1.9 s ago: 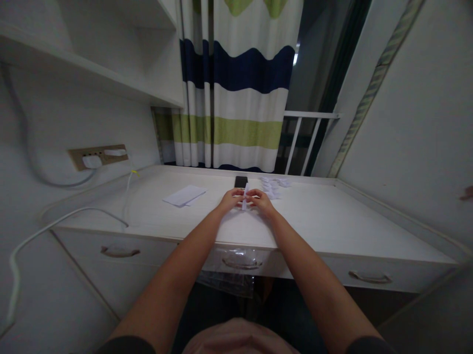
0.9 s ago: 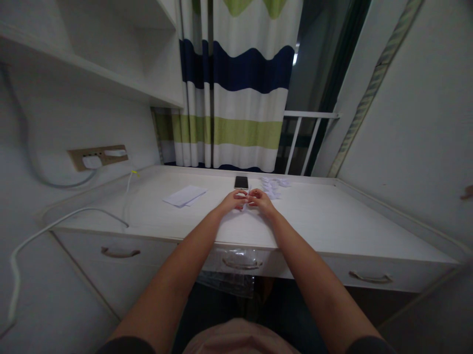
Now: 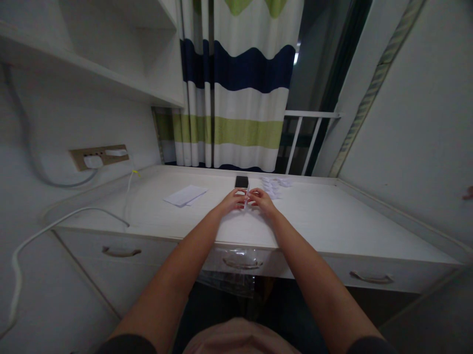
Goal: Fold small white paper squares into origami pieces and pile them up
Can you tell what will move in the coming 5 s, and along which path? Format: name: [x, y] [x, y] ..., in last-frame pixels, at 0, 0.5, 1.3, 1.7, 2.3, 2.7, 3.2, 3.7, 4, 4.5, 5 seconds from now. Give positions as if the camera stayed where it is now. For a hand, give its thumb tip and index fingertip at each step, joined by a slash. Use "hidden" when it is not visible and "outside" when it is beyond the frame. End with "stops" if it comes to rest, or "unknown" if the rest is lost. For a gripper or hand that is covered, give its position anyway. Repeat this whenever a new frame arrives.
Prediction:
left hand: [250, 198]/[246, 193] [252, 204]/[248, 196] [245, 201]/[247, 195] [242, 199]/[244, 193] [242, 195]/[244, 191] [248, 197]/[245, 193] [250, 201]/[246, 201] [250, 203]/[247, 204] [251, 204]/[248, 204] [250, 196]/[248, 199] [247, 192]/[247, 196]

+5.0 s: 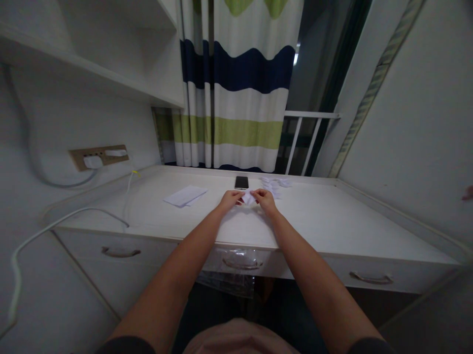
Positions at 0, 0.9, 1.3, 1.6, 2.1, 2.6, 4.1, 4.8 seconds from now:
left hand: [247, 192]/[246, 196] [249, 199]/[246, 197] [244, 199]/[245, 195] [246, 200]/[245, 194] [247, 202]/[246, 194] [245, 202]/[245, 195] [240, 194]/[244, 192] [247, 197]/[243, 196]
right hand: [250, 191]/[252, 197] [246, 195]/[250, 198] [245, 200]/[249, 197] stops

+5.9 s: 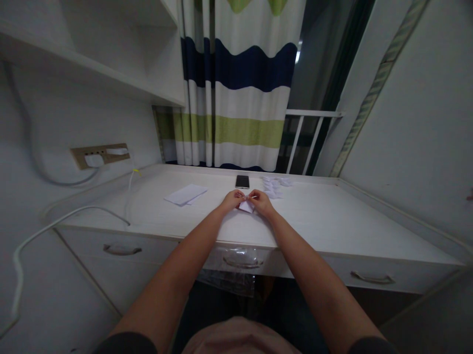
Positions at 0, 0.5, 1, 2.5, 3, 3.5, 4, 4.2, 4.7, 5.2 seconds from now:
small white origami paper: [246, 206] [245, 205] [244, 204] [246, 194] [247, 192] [247, 194] [249, 198] [248, 197] stops
left hand: [249, 198]/[244, 198] [245, 200]/[244, 198] [245, 196]/[245, 196] [244, 193]/[244, 188] [244, 193]/[244, 186] [244, 192]/[244, 188] stops

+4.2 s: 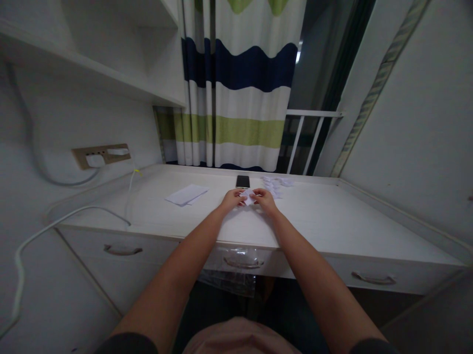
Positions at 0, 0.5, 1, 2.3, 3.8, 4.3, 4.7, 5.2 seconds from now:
left hand: [248, 199]/[247, 193] [247, 194]/[246, 192] [247, 192]/[247, 190] [243, 190]/[245, 191] [243, 191]/[245, 190] [242, 192]/[245, 189] [247, 194]/[246, 193] [250, 197]/[247, 195]

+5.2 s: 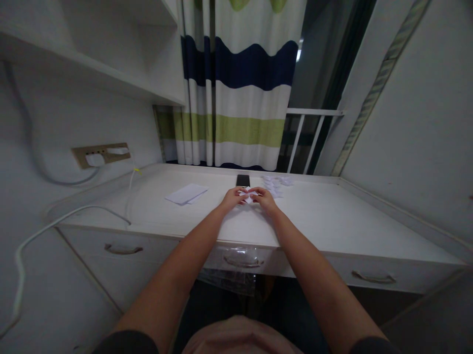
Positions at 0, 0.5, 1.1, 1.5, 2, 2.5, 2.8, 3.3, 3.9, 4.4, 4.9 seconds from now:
left hand: [250, 196]/[247, 194] [250, 198]/[246, 195] [248, 196]/[246, 192] [247, 195]/[247, 189] [247, 196]/[248, 192] [248, 194]/[247, 192] [247, 194]/[247, 192] [249, 195]/[248, 193] [249, 194]/[246, 192] [246, 188]/[246, 192] [246, 187]/[246, 191]

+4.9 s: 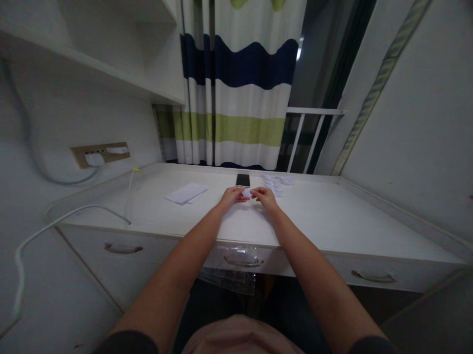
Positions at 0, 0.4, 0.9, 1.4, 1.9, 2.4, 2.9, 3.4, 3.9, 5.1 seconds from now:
left hand: [246, 187]/[246, 191] [242, 184]/[243, 189] [241, 183]/[243, 189] [250, 194]/[249, 193] [251, 201]/[248, 198] [251, 199]/[247, 195] [249, 197]/[247, 192] [245, 195]/[245, 192] [247, 192]/[246, 193] [252, 199]/[249, 201]

